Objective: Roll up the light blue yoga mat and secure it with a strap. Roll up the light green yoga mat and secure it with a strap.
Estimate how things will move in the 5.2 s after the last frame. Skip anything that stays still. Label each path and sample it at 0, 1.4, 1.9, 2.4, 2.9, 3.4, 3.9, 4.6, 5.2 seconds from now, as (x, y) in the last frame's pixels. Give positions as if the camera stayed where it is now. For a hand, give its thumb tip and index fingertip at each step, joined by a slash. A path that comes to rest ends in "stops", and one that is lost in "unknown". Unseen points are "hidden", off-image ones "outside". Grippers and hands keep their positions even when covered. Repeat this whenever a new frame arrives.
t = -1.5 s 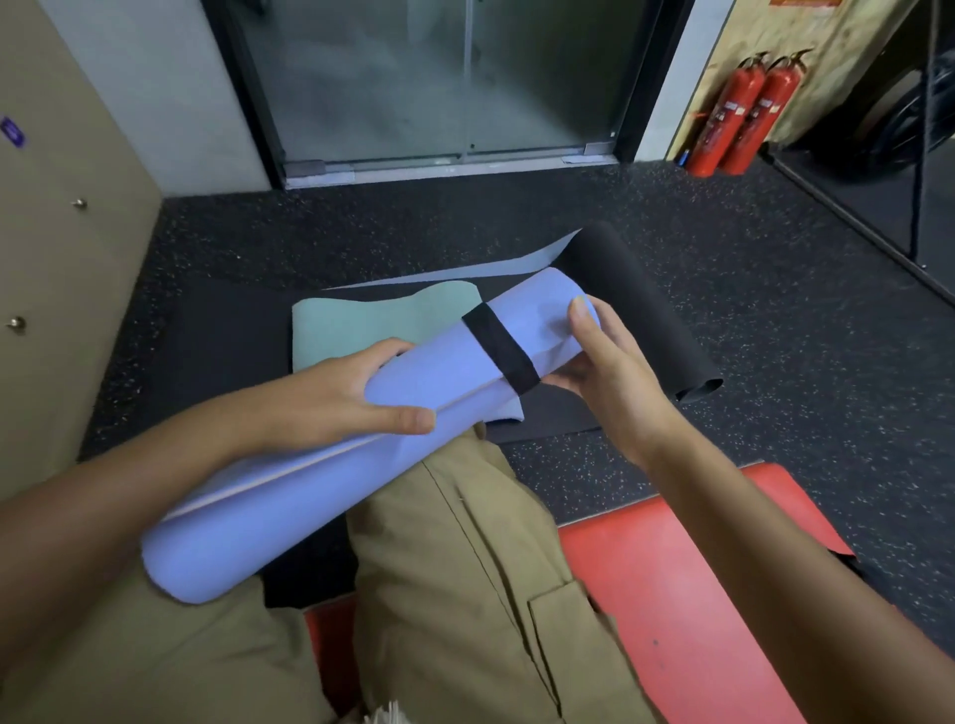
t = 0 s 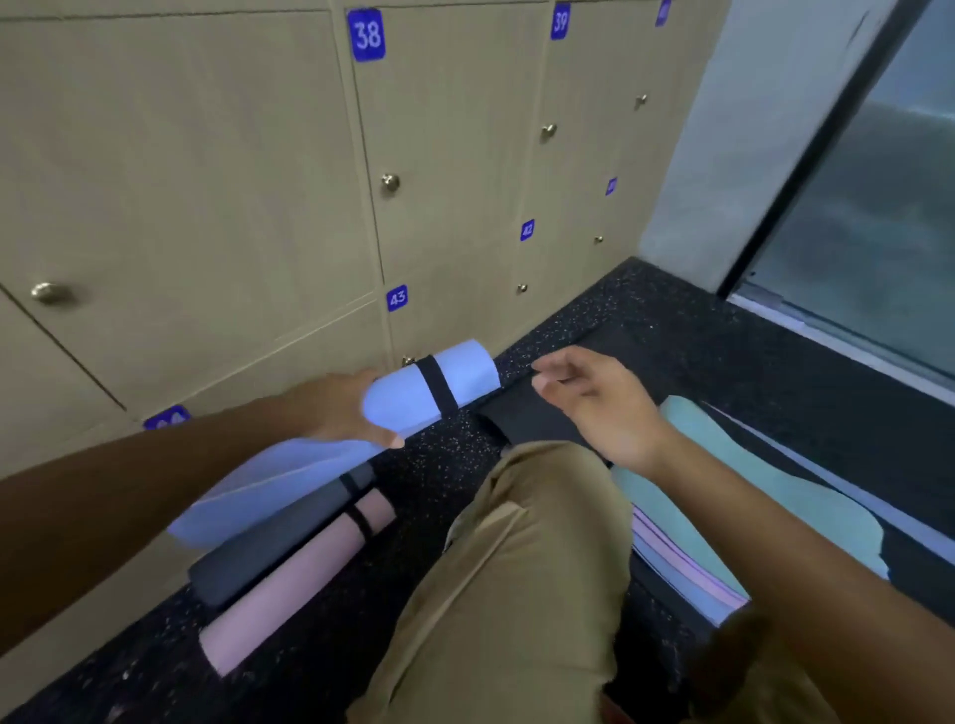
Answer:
light blue rolled yoga mat with black strap: (336, 445) (286, 536) (313, 545) stops
light green yoga mat: (761, 500) (761, 500) (761, 500) (761, 500) (761, 500) (761, 500) (745, 521) (819, 505) (933, 530)
left hand: (405, 446)/(386, 389) (309, 512)/(279, 489) (414, 423)/(401, 407) (554, 415)/(545, 402) (617, 452)/(607, 442) (593, 481)/(585, 472) (594, 480)/(585, 471) (739, 417)/(732, 398) outside
right hand: (538, 378)/(533, 370) (424, 441)/(422, 440) (500, 382)/(501, 382) (642, 446)/(646, 444) (645, 487)/(659, 465) (624, 511)/(634, 464) (650, 492)/(645, 481) (855, 452)/(864, 451) outside

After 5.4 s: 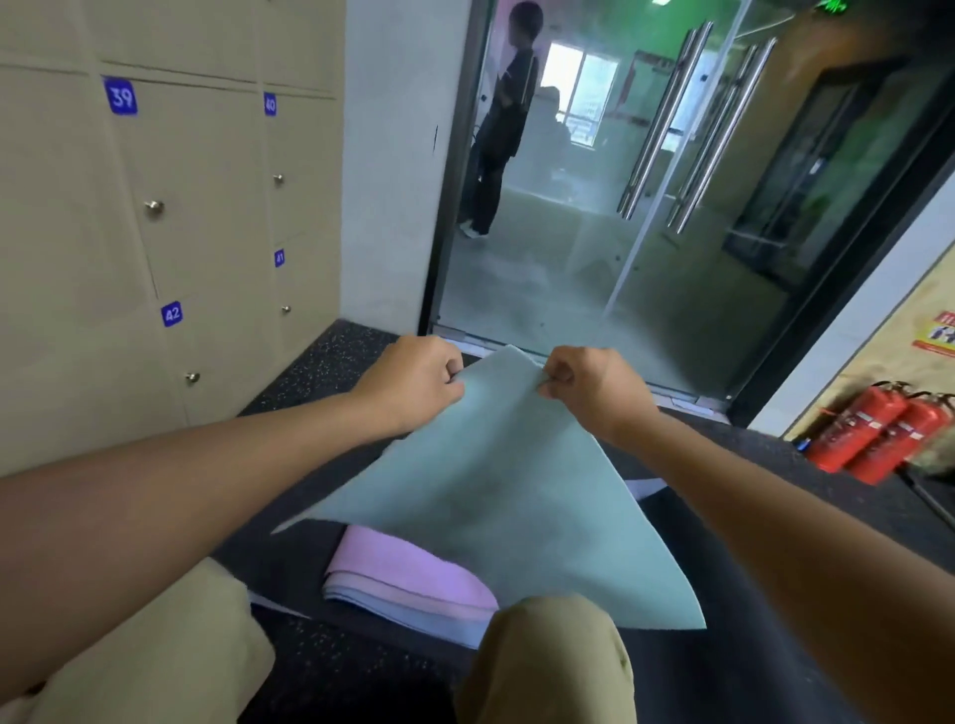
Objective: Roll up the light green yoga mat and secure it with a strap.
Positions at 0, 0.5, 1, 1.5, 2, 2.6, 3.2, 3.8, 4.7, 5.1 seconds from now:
light green yoga mat: (515, 500) (413, 528) (410, 478) (398, 471) (306, 585) outside hidden outside outside outside
left hand: (449, 385)/(444, 393) (384, 353)/(400, 369) (370, 295)/(372, 300) (330, 355)/(325, 327) (256, 462)/(241, 479) outside outside outside outside outside
right hand: (544, 389)/(554, 382) (438, 395)/(482, 373) (397, 391)/(412, 401) (412, 387)/(420, 395) (460, 508)/(466, 517) outside outside outside outside outside

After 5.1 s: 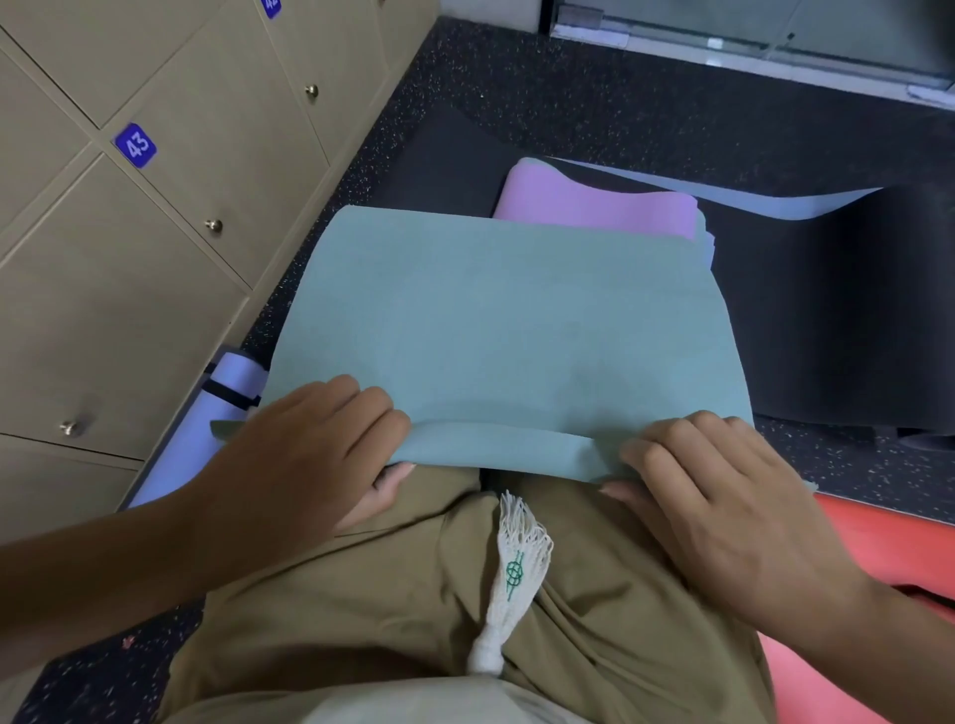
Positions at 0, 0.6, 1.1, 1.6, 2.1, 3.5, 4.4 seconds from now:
light green yoga mat: (507, 346) (505, 344) (506, 336) (502, 338) (503, 343) (501, 318) (508, 297)
left hand: (404, 443)/(362, 440) (416, 438)/(350, 434) (421, 424)/(334, 410) (420, 424)/(360, 397) (414, 460)/(385, 416) (429, 397)/(394, 374) (433, 322)/(413, 328)
right hand: (614, 464)/(642, 455) (596, 444)/(646, 448) (595, 438)/(655, 427) (585, 429)/(608, 433) (576, 460)/(610, 420) (587, 374)/(616, 375) (591, 332)/(623, 345)

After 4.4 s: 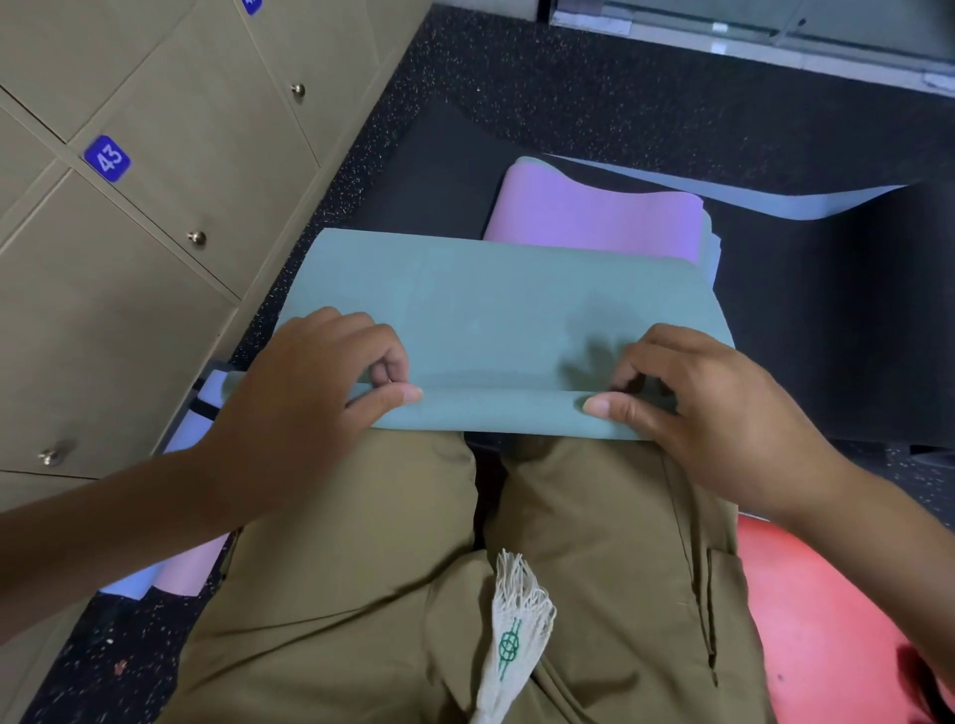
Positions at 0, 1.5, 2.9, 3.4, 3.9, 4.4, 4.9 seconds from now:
light green yoga mat: (500, 355) (498, 325) (507, 285) (510, 276) (510, 258) (513, 249) (510, 239)
left hand: (416, 385)/(394, 391) (430, 365)/(412, 339) (439, 289)/(441, 265) (464, 311)/(443, 266) (462, 249)/(455, 228) (468, 268)/(450, 224) (486, 263)/(456, 222)
right hand: (592, 396)/(628, 405) (589, 345)/(610, 351) (590, 322)/(606, 281) (573, 305)/(599, 252) (582, 302)/(597, 249) (562, 281)/(591, 220) (572, 264)/(594, 222)

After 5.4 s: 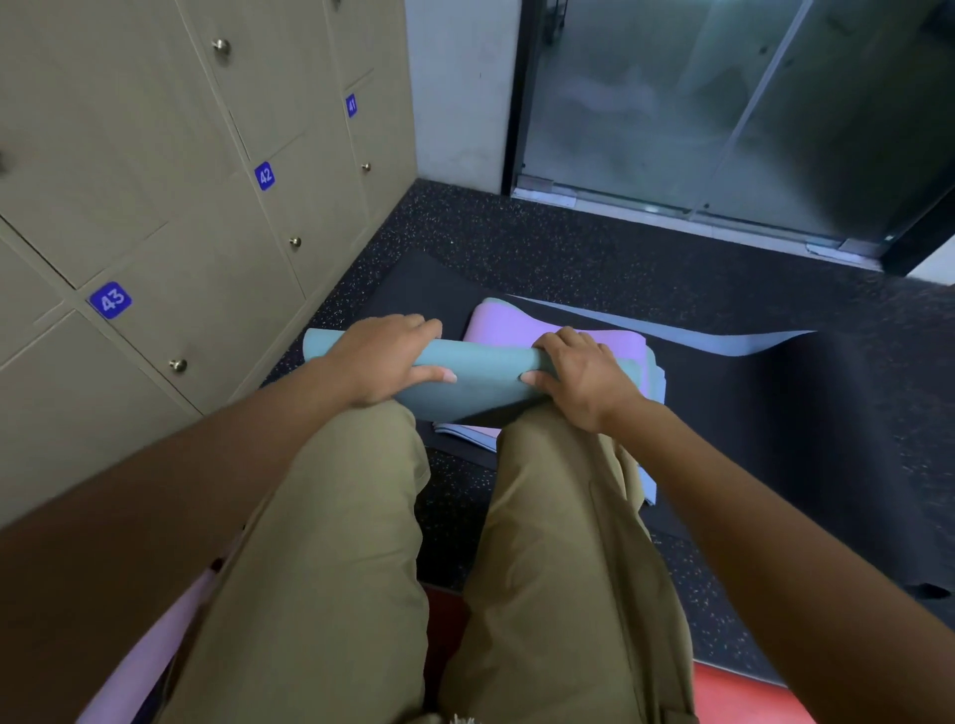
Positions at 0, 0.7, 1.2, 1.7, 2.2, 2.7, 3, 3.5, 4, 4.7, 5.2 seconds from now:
light green yoga mat: (477, 373) (463, 481) (438, 618) (433, 622) (444, 602) (449, 575) (452, 561) (451, 537) (451, 510) (453, 481) (455, 459)
left hand: (453, 375)/(424, 350) (404, 567)/(385, 502) outside/(348, 685) outside/(360, 680) (392, 660)/(407, 634) (371, 683)/(413, 600) (374, 633)/(420, 564) (372, 592)/(414, 532) (369, 584)/(410, 495) (398, 546)/(417, 470) (417, 491)/(425, 428)
right hand: (526, 370)/(538, 351) (530, 575)/(553, 515) outside/(537, 671) outside/(517, 663) (540, 664)/(527, 646) (534, 637)/(519, 581) (537, 619)/(531, 582) (539, 589)/(523, 523) (543, 574)/(534, 518) (516, 525)/(527, 449) (544, 502)/(548, 442)

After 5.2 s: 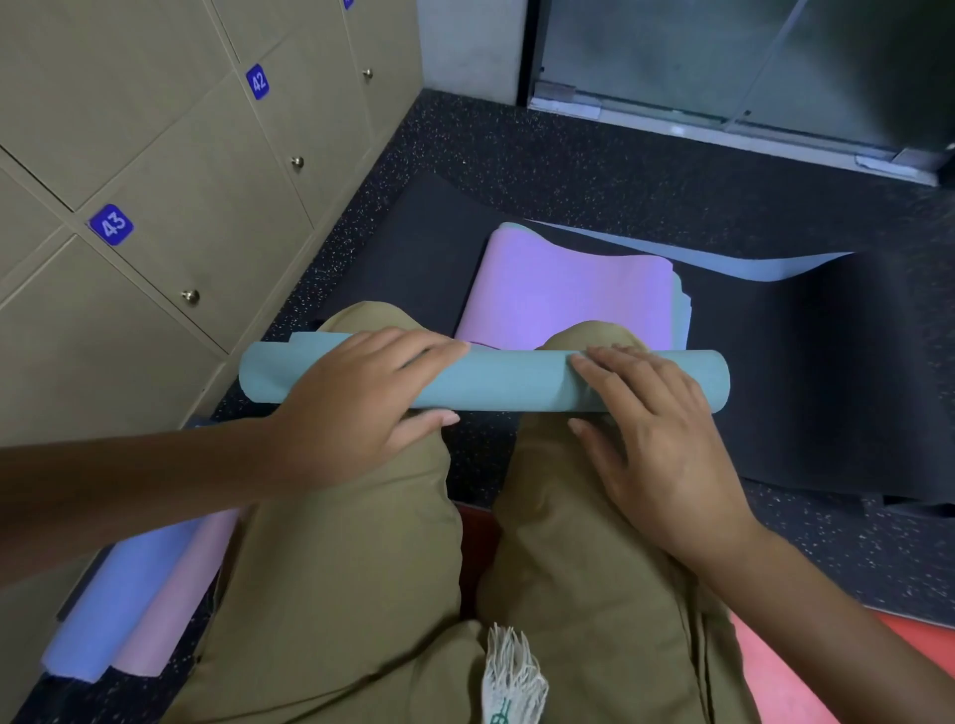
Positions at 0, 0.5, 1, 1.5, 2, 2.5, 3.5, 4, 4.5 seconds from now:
light green yoga mat: (489, 378) (488, 353) (494, 332) (503, 300) (562, 211) (684, 205) (554, 486) (724, 501) (758, 482)
left hand: (452, 410)/(456, 346) (487, 383)/(486, 323) (523, 373)/(487, 312) (534, 334)/(493, 279) (579, 280)/(556, 215) (761, 234)/(755, 128) (636, 498)/(603, 419) (841, 519)/(782, 391) outside/(852, 464)
right hand: (583, 421)/(588, 360) (572, 360)/(568, 322) (600, 331)/(614, 303) (645, 301)/(701, 248) (737, 202)/(828, 94) outside (600, 436)/(580, 281) (923, 409)/outside outside

